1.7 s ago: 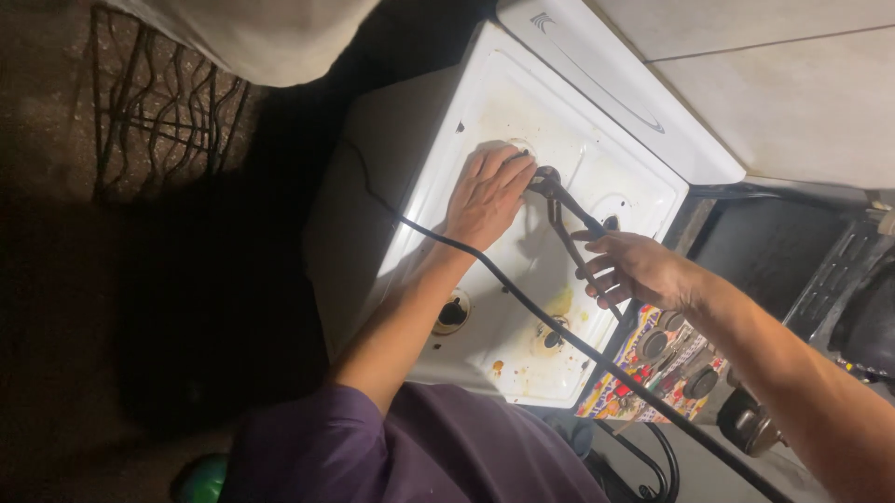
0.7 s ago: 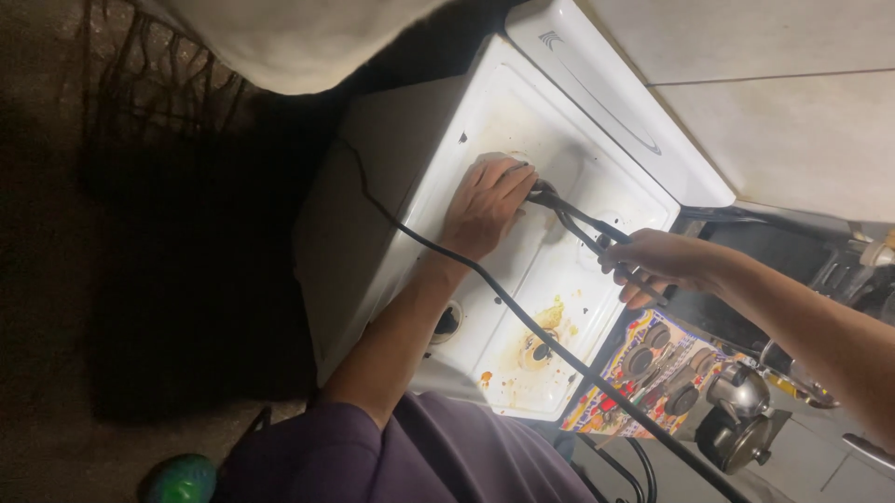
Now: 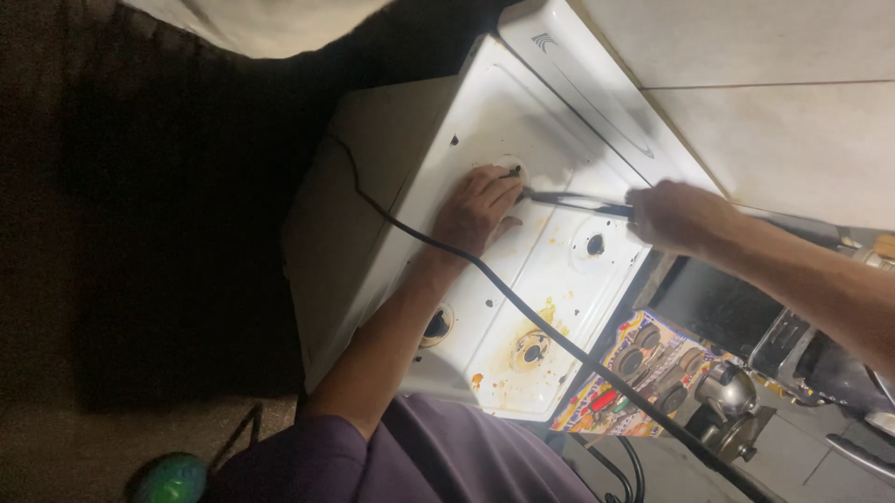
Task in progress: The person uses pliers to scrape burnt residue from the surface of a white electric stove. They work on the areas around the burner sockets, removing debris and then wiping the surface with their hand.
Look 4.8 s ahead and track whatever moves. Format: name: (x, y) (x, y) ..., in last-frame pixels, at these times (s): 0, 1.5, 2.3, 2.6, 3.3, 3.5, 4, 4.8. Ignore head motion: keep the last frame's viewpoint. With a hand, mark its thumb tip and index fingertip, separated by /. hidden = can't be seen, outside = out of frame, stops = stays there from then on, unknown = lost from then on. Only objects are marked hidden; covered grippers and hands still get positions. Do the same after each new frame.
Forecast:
metal tongue-and-groove pliers: (587, 204) (555, 234) (557, 230) (558, 222) (578, 194) (580, 205) (553, 343) hidden
left hand: (513, 221)/(521, 187) (593, 270)/(609, 251) (599, 252)/(599, 251) (611, 247)/(610, 239) (599, 281)/(613, 239) (552, 318)/(567, 287) (492, 329)/(495, 308) (494, 367)/(486, 351)
right hand: (631, 219)/(637, 218) (575, 266)/(547, 269) (568, 287)/(580, 283) (588, 272)/(589, 276) (647, 184)/(644, 179) (644, 214)/(620, 184) (546, 379)/(528, 348) unknown

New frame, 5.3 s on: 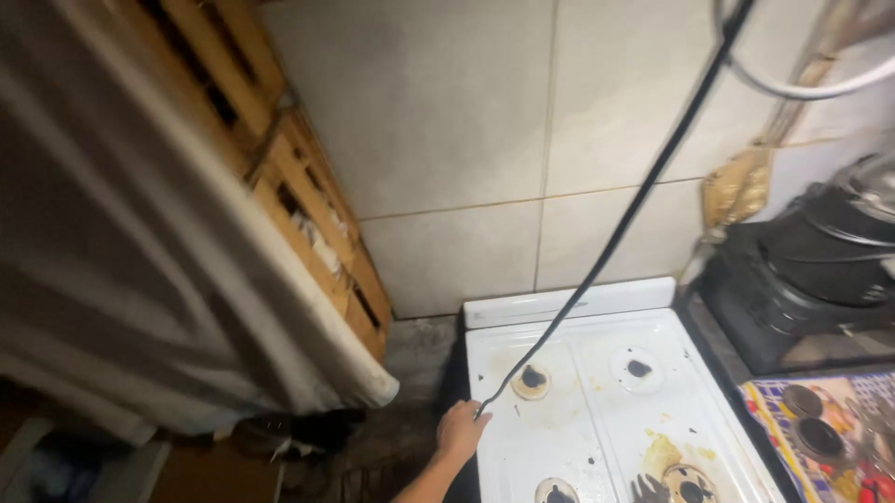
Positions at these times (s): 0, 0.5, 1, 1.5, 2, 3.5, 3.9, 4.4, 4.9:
metal tongue-and-groove pliers: hidden (679, 501) outside outside outside outside outside outside (568, 454)
black power cable: (622, 231) (545, 221) (548, 234) (525, 251) (562, 261) (617, 330) (639, 325) (540, 275) (527, 262)
left hand: (489, 413)/(482, 413) (450, 344)/(444, 355) (473, 289)/(468, 296) (476, 314)/(475, 314) (490, 303)/(478, 311) (469, 310)/(471, 322) (486, 302)/(477, 326) (482, 305)/(471, 317) (489, 308)/(484, 303)

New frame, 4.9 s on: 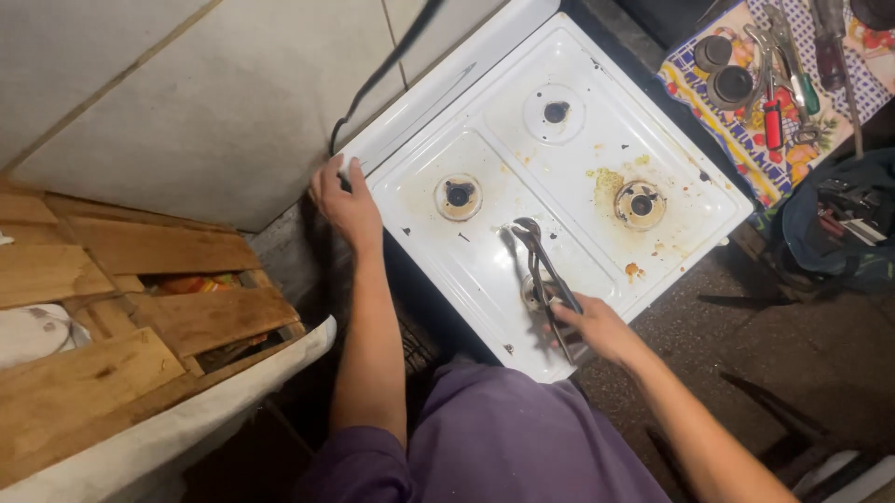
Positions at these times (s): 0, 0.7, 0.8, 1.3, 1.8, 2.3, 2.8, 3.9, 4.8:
metal tongue-and-groove pliers: (545, 279) (507, 190) (504, 189) (506, 179) (499, 172) (499, 190) (494, 169) (494, 219) (516, 181)
black power cable: (380, 73) (471, 81) stops
left hand: (355, 162)/(344, 158) (453, 184)/(465, 172) (452, 185)/(464, 171) (444, 192)/(456, 176) (452, 199)/(450, 174) (456, 197)/(459, 173) (451, 194)/(452, 175) (456, 196)/(462, 177) (453, 202)/(458, 178)
right hand: (536, 318)/(539, 326) (509, 207)/(521, 208) (507, 203)/(523, 204) (524, 190)/(541, 195) (518, 178)/(530, 176) (505, 204)/(519, 213) (519, 147)/(525, 148) (493, 232)/(498, 239) (538, 188)/(556, 191)

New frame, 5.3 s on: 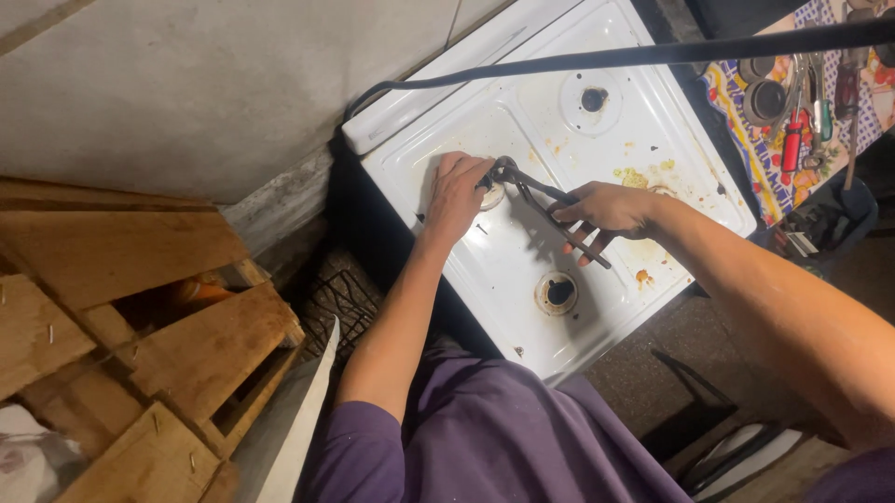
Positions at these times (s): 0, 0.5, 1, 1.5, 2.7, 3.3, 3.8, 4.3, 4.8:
metal tongue-and-groove pliers: (545, 203) (533, 201) (543, 164) (595, 229) (607, 307) (623, 335) (619, 339) (618, 346) (621, 335)
left hand: (483, 190)/(493, 163) (481, 189)/(491, 163) (477, 189)/(480, 162) (494, 177)/(496, 179) (494, 181)/(492, 180) (487, 179)/(483, 180) (498, 164)/(493, 165) (487, 149)/(493, 148) (452, 176)/(452, 171)
right hand: (551, 218)/(552, 222) (543, 215)/(538, 223) (591, 153)/(573, 150) (624, 260)/(620, 253) (611, 344)/(602, 344) (620, 370)/(606, 375) (620, 377)/(608, 379) (625, 378)/(608, 362) (631, 370)/(614, 351)

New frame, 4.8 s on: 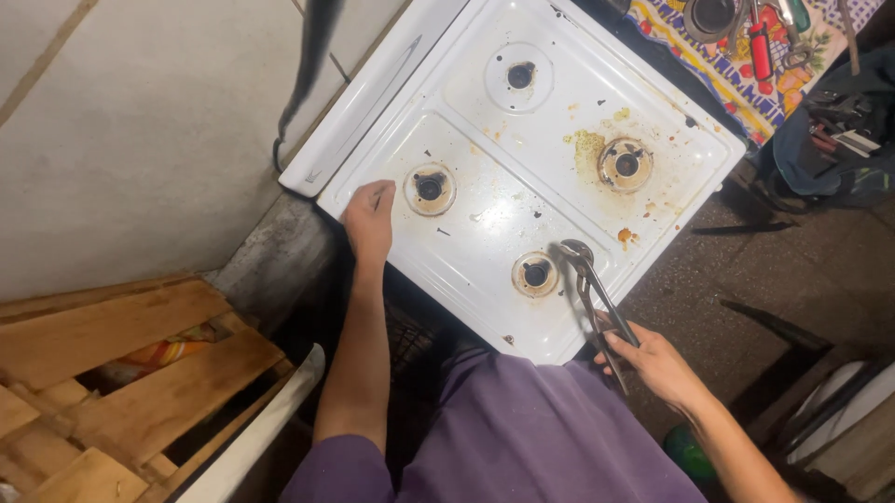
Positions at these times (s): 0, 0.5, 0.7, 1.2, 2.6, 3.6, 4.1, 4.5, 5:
metal tongue-and-groove pliers: (596, 300) (650, 249) (680, 230) (701, 160) (711, 180) (718, 189) (712, 187) (714, 188) (694, 122)
left hand: (389, 189)/(391, 185) (463, 267)/(459, 261) (528, 259)/(525, 254) (540, 230)/(538, 214) (512, 292)/(506, 290) (518, 342)/(513, 335) (511, 341)/(516, 343) (514, 337)/(507, 332) (546, 211)/(539, 211)
right hand: (608, 335)/(596, 318) (667, 276)/(652, 275) (701, 256)/(686, 257) (718, 197)/(694, 187) (734, 208)/(708, 199) (743, 217)/(713, 206) (740, 219)/(711, 208) (741, 218)/(712, 207) (714, 158)/(703, 159)

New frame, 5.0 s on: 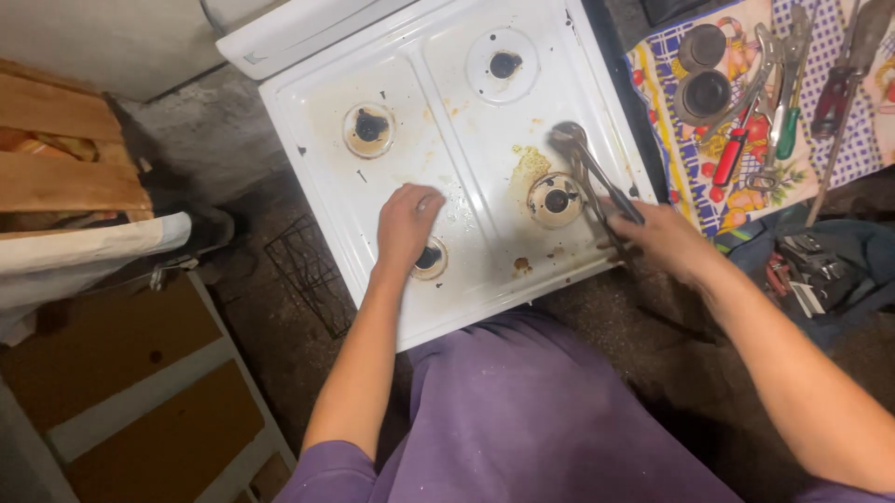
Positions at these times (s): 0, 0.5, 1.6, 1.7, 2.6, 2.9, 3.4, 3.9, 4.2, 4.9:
metal tongue-and-groove pliers: (598, 184) (569, 76) (577, 46) (574, 43) (558, 60) (550, 65) (539, 71) (556, 60) (543, 81) (553, 70)
left hand: (444, 201)/(440, 198) (512, 110)/(496, 60) (530, 102)/(503, 37) (530, 101)/(506, 38) (527, 100)/(509, 40) stops
right hand: (594, 226)/(594, 225) (582, 90)/(583, 100) (621, 48)/(644, 38) (619, 38)/(649, 15) (570, 70)/(573, 94) (560, 76)/(561, 95) (549, 79)/(548, 99) (570, 73)/(579, 84) (555, 90)/(551, 105) (570, 87)/(565, 102)

